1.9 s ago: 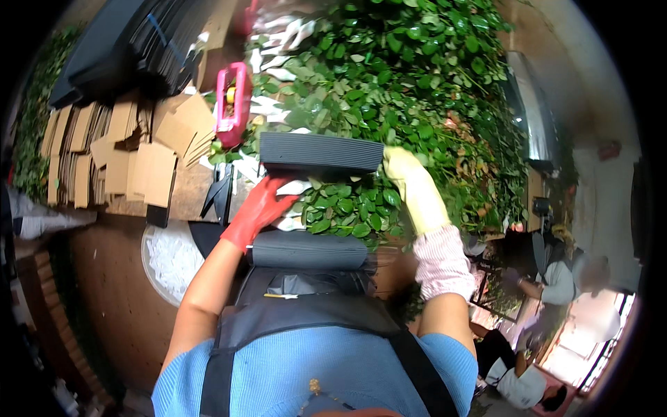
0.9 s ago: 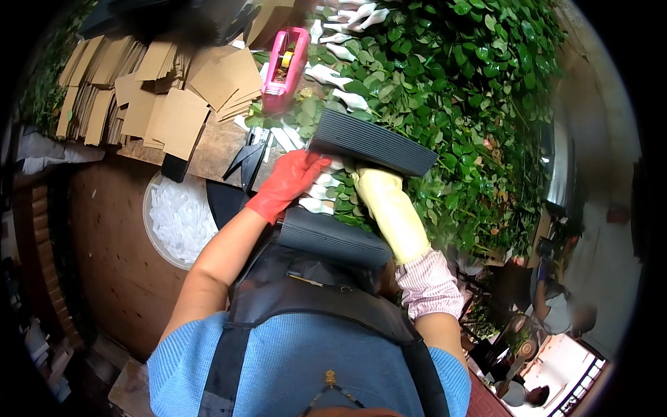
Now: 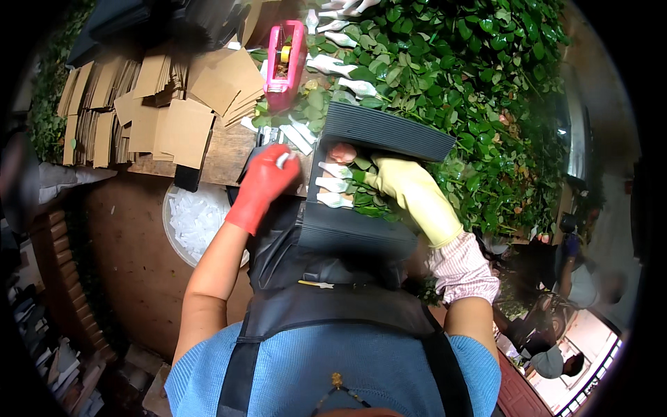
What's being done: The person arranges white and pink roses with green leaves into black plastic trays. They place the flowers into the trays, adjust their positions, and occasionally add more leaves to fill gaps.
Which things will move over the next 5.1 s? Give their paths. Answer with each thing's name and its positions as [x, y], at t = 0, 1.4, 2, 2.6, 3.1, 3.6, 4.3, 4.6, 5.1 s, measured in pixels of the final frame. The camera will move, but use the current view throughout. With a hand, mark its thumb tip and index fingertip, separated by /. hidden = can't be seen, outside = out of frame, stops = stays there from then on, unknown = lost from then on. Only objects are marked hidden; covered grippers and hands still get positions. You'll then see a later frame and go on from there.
white mesh bud sleeves: [283, 161] [281, 198] [303, 199] [305, 198] [306, 199] [299, 202] hidden hidden hidden
left hand: [299, 156]/[290, 155] [296, 199]/[287, 189] [322, 201]/[313, 196] [325, 200]/[317, 195] [323, 198]/[316, 196] [310, 185]/[313, 193] [309, 201]/[301, 172] [332, 203]/[325, 154] [337, 194]/[329, 158]
right hand: [365, 176]/[373, 163] [357, 198]/[355, 179] [347, 201]/[353, 202] [348, 184]/[358, 203] [342, 197]/[352, 207] [361, 205]/[354, 203] [352, 207]/[358, 205] [351, 193]/[361, 188] [355, 194]/[359, 188]

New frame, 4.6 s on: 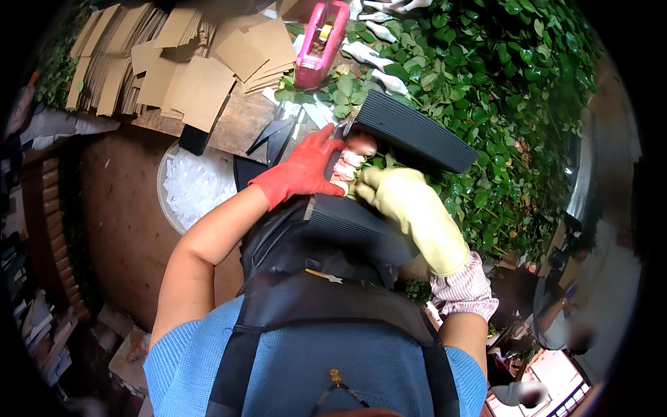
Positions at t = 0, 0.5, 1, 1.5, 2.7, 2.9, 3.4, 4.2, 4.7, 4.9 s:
black corrugated wrapping sheet: [388, 172] [388, 172] [388, 172] [388, 172] [388, 172] [388, 172] [386, 172] [386, 163] [360, 224] [360, 224]
black corrugated wrapping sheet: hidden hidden hidden hidden hidden hidden hidden hidden [463, 73] [413, 103]
leafy pink rose: [394, 156] [394, 156] [394, 156] [394, 156] [378, 153] [381, 154] [396, 161] [396, 161] hidden hidden
left hand: [339, 192]/[340, 141] [346, 183]/[344, 146] [351, 174]/[348, 155] [352, 170]/[343, 134] [355, 159]/[340, 129] [352, 155]/[336, 131] [261, 142]/[261, 129] unknown
right hand: [362, 185]/[372, 182] [365, 187]/[369, 182] [361, 177]/[367, 167] [366, 168]/[373, 160] [368, 159]/[361, 142] [370, 164]/[367, 147] [371, 228]/[364, 205] [361, 231]/[355, 192] [424, 178]/[422, 174] [411, 193]/[419, 209]

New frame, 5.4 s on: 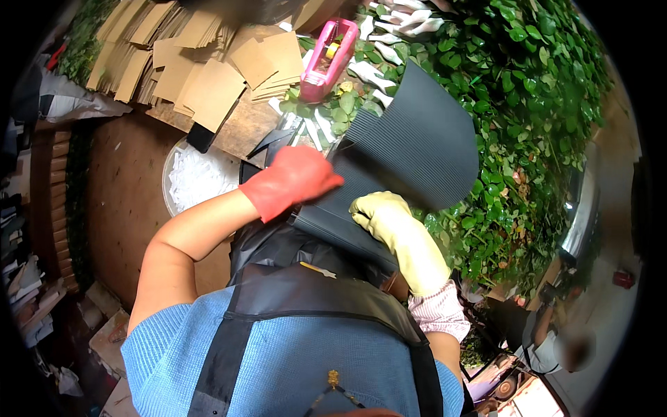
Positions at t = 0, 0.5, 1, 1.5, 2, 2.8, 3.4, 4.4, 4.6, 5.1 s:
black corrugated wrapping sheet: [401, 156] [400, 153] [400, 110] [423, 131] [416, 135] [409, 146] [412, 146] [395, 157] [405, 158] [403, 156]
brown cardboard piece: [252, 63] [252, 63] [252, 63] [258, 52] [307, 165] [351, 186] [349, 179] [347, 182] [356, 180] [357, 177]
brown cardboard piece: hidden [286, 55] [286, 55] [290, 52] [276, 107] stops
leafy rose with white bud net: hidden hidden hidden hidden hidden hidden hidden [464, 136] [414, 231] [403, 231]
left hand: [334, 188]/[321, 177] [356, 210]/[383, 179] [359, 210]/[386, 180] [376, 200]/[394, 175] [366, 204]/[387, 179] [333, 189]/[343, 180] [332, 199]/[343, 187] [328, 204]/[344, 185] [325, 218]/[349, 160] [327, 210]/[348, 197]
right hand: [359, 220]/[358, 212] [360, 225]/[352, 203] [329, 148]/[321, 98] [266, 78]/[279, 47] [317, 181]/[321, 169] [351, 197]/[357, 209] [451, 159]/[485, 131] [534, 225]/[540, 197] [460, 257]/[457, 247] [453, 191]/[458, 190]

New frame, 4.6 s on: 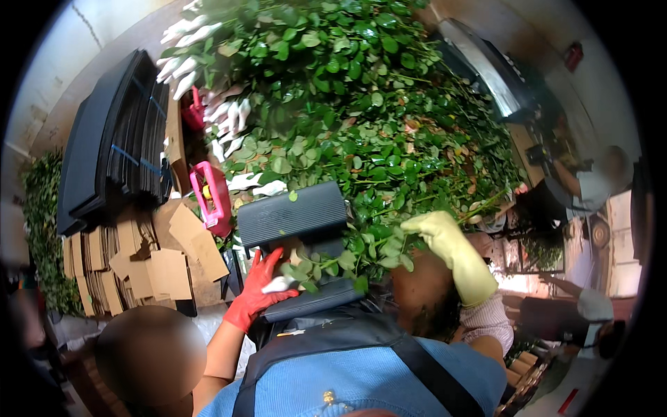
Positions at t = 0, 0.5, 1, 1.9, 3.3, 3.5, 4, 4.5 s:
leafy rose with white bud net: [365, 250] [360, 257] [355, 270] [359, 269] [363, 269] [359, 269] [356, 271] hidden
bunch of leafy roses: hidden [315, 33] [294, 26] [282, 17] [335, 130] [331, 141] stops
leafy rose with white bud net: hidden hidden hidden hidden hidden [336, 112] [355, 216] [359, 260]
left hand: [299, 299]/[280, 250] [295, 293]/[301, 272] [296, 303]/[299, 290] [301, 297]/[300, 286] [298, 289]/[303, 282] [296, 291]/[301, 281] [299, 293]/[296, 271] [291, 295]/[291, 269]
right hand: [414, 230]/[407, 226] [371, 193]/[374, 188] [306, 48]/[308, 34] [326, 1]/outside [365, 114]/[347, 98] [390, 100]/[372, 80] [434, 206]/[410, 192] [398, 248]/[385, 213]

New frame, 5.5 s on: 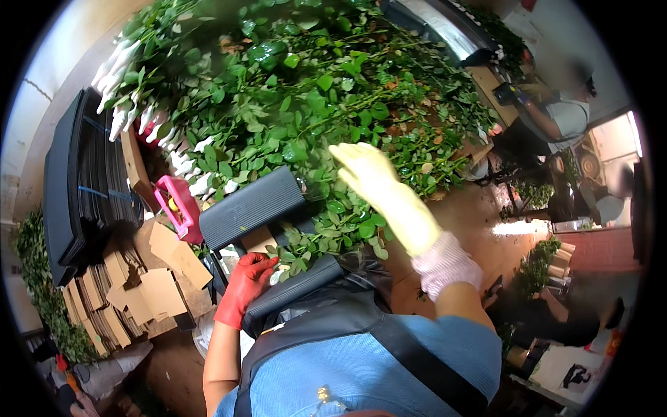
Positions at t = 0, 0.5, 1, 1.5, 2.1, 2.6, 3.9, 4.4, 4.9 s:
leafy rose with white bud net: hidden [323, 158] [326, 149] [319, 212] [319, 229] [324, 229] hidden hidden hidden
leafy rose with white bud net: hidden hidden hidden hidden [278, 148] [276, 121] [326, 211] [318, 222] [321, 223]
left hand: [273, 273]/[276, 260] [273, 271]/[273, 262] [278, 269]/[275, 263] [278, 271]/[262, 248] [270, 261]/[266, 249] [268, 263]/[263, 253] [267, 260]/[244, 240] [269, 260]/[256, 245] [271, 261]/[260, 245]
right hand: [341, 166]/[336, 155] [336, 179]/[331, 151] [370, 161]/[361, 144] [370, 202]/[357, 195] [313, 140]/[305, 133] [334, 107]/[315, 98] [380, 187]/[364, 187] [323, 122]/[310, 111] [297, 123]/[291, 120]

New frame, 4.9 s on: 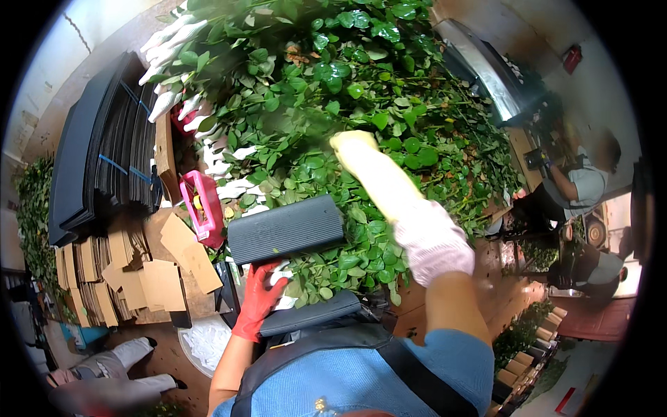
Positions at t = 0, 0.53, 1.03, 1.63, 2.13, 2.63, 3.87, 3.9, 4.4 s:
leafy rose with white bud net: hidden [340, 142] [353, 117] [361, 222] [352, 241] [348, 237] [350, 243] stops
white mesh bud sleeves: hidden hidden hidden [286, 257] [291, 244] [264, 256] [280, 270] [281, 269] [270, 287]
left hand: [286, 282]/[278, 264] [287, 276]/[277, 257] [288, 274]/[277, 253] [289, 273]/[277, 251] [294, 271]/[271, 243] [253, 261]/[257, 266] [282, 274]/[275, 268] [283, 272]/[277, 265] [276, 293]/[268, 284]
right hand: [341, 151]/[335, 146] [341, 139]/[342, 136] [406, 116]/[392, 104] [416, 212]/[403, 193] [300, 251]/[312, 245] [304, 252]/[309, 236] [309, 263]/[316, 239] [308, 262]/[314, 238] [315, 279]/[312, 239]

